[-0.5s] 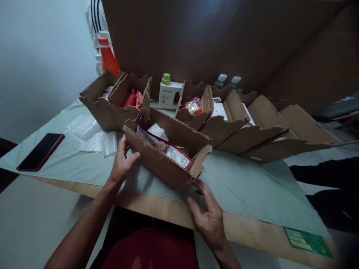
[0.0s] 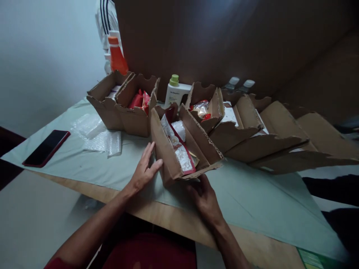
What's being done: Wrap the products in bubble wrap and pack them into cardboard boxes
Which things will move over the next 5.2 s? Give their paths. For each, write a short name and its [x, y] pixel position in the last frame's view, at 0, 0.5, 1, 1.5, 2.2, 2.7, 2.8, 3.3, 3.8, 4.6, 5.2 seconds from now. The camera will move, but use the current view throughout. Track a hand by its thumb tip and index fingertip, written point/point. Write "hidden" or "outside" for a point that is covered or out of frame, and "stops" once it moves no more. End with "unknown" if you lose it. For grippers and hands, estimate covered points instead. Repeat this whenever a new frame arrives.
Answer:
cardboard box with white and maroon pouch: [181, 146] [170, 138] [169, 111] [169, 100] stops
cardboard box with red snack bags: [137, 105] [137, 105] [137, 105] [137, 105] [155, 157] [182, 160] [191, 153] [201, 149] [194, 144] [190, 144] [190, 144]
bubble wrap sheet: [107, 143] [107, 143] [107, 143] [107, 143] [107, 143] [107, 143] [107, 143] [107, 143] [107, 143] [142, 168] [159, 179]
right hand: [187, 184]/[189, 171] [181, 172]/[179, 165] [176, 175]/[171, 168] [153, 137]/[149, 120] [190, 172]/[185, 168] [200, 190]/[205, 180] [206, 179]/[210, 174] [210, 187]/[211, 179] [202, 170]/[204, 170] [188, 197]/[184, 192] [166, 195]/[163, 191]

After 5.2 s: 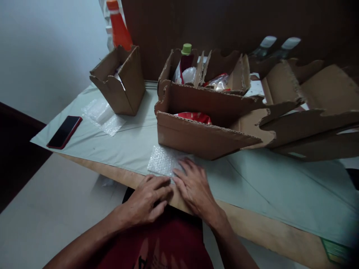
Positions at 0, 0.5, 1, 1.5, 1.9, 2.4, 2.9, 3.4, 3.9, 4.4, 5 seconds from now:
bubble wrap sheet: [168, 162] [200, 175] [189, 174] [185, 172] [188, 174] [168, 178] [146, 167] [144, 154] [144, 161] [143, 166] [146, 171]
left hand: [164, 204]/[175, 194] [185, 173]/[180, 168] [157, 168]/[159, 155] [161, 167]/[167, 164] [158, 165]/[162, 159] [140, 159]/[141, 150] [128, 188]/[138, 169] [134, 167]/[135, 152] [134, 175]/[139, 165] [136, 174]/[140, 163] [135, 173]/[142, 167]
right hand: [176, 177]/[173, 173] [228, 187]/[227, 177] [222, 187]/[223, 174] [177, 178]/[168, 168] [226, 179]/[224, 173] [189, 194]/[192, 174] [157, 183]/[152, 182] [158, 176]/[151, 168] [152, 170]/[147, 168] [149, 171]/[145, 167] [152, 174]/[149, 169]

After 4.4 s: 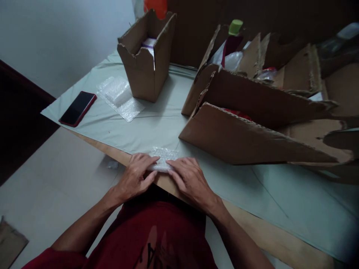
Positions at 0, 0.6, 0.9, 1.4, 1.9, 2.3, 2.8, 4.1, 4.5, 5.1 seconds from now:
cardboard box with red snack bags: [252, 123] [252, 123] [252, 123] [250, 126] [247, 128] [246, 129] [233, 119] [189, 118] [172, 101] [181, 68]
bubble wrap sheet: [163, 161] [165, 167] [195, 184] [273, 138] [272, 144] [279, 143] [277, 132] [184, 147] [167, 128] hidden
left hand: [155, 168]/[160, 157] [154, 167]/[163, 162] [174, 180]/[184, 174] [212, 126]/[246, 110] [217, 127]/[257, 110] [202, 143]/[187, 105] [185, 167]/[164, 120] [166, 159]/[158, 126] unknown
right hand: [170, 168]/[165, 163] [173, 171]/[170, 166] [215, 191]/[211, 181] [291, 133]/[283, 126] [282, 135]/[277, 125] [294, 173]/[297, 158] [249, 179]/[246, 162] [194, 155]/[190, 155] [188, 155]/[188, 140] [189, 157]/[184, 149]

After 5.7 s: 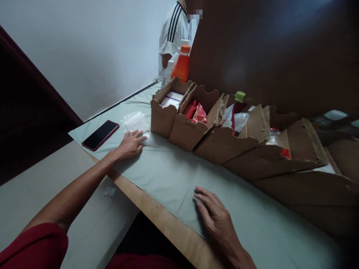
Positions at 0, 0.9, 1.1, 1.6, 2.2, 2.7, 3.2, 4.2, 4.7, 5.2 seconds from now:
cardboard box with white and purple packs: [169, 106] [152, 115] [153, 134] [192, 167] [245, 176] [248, 178] stops
bubble wrap sheet: [140, 136] [125, 145] [125, 145] [125, 145] [125, 145] [127, 143] [194, 202] [202, 215] [199, 210] [204, 216]
bunch of bubble wrap sheets: [134, 122] [134, 122] [134, 122] [134, 122] [134, 122] [134, 122] [167, 173] [133, 144] stops
left hand: [142, 145]/[147, 139] [125, 156]/[120, 140] [121, 156]/[113, 139] [152, 174]/[145, 149] [182, 181]/[178, 155] [129, 150]/[131, 150] [192, 216]/[197, 206] [154, 175]/[156, 155] [188, 205]/[196, 197] [180, 187]/[179, 184]
right hand: [199, 200]/[193, 195] [153, 125]/[155, 131] [174, 152]/[171, 161] [217, 218]/[230, 191] [250, 215]/[254, 201] [241, 228]/[236, 219] [197, 224]/[203, 199] [266, 261]/[256, 243] [214, 229]/[207, 212] [241, 229]/[236, 224]

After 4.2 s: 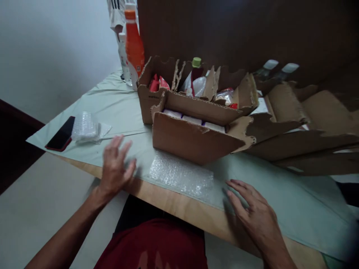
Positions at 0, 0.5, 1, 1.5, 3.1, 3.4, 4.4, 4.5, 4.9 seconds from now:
bubble wrap sheet: [181, 176] [178, 173] [183, 177] [192, 182] [223, 164] [203, 116] [201, 122] [199, 124] [202, 123]
left hand: [129, 154]/[123, 134] [167, 172]/[173, 164] [158, 159]/[158, 157] [153, 176]/[163, 178] [168, 158]/[169, 155] [169, 107]/[167, 108] [194, 103]/[180, 111] [150, 105]/[148, 97] [175, 141]/[168, 127]
right hand: [227, 191]/[222, 182] [190, 183]/[184, 172] [211, 176]/[208, 174] [230, 209]/[219, 206] [281, 193]/[295, 179] [242, 126]/[237, 124] unknown

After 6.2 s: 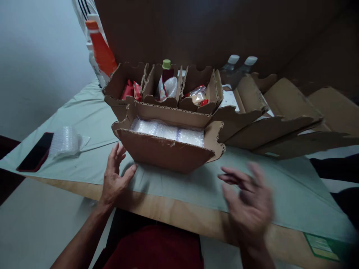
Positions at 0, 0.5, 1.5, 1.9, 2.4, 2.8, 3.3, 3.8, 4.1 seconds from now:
cardboard box with white and purple packs: [168, 138] [168, 138] [59, 145] [65, 131] [86, 98] [89, 91] stops
bubble wrap sheet: [168, 132] [168, 132] [54, 141] [62, 133] [83, 93] [91, 82] stops
bunch of bubble wrap sheets: [66, 142] [66, 142] [66, 142] [66, 142] [66, 142] [66, 142] [73, 140] [66, 133] [118, 159]
left hand: [135, 162]/[117, 140] [134, 159]/[115, 138] [86, 190]/[48, 181] [93, 171]/[58, 164] [105, 137]/[88, 121] [111, 139]/[105, 124] [69, 144]/[67, 134] [48, 140]/[59, 135] [101, 157]/[107, 155]

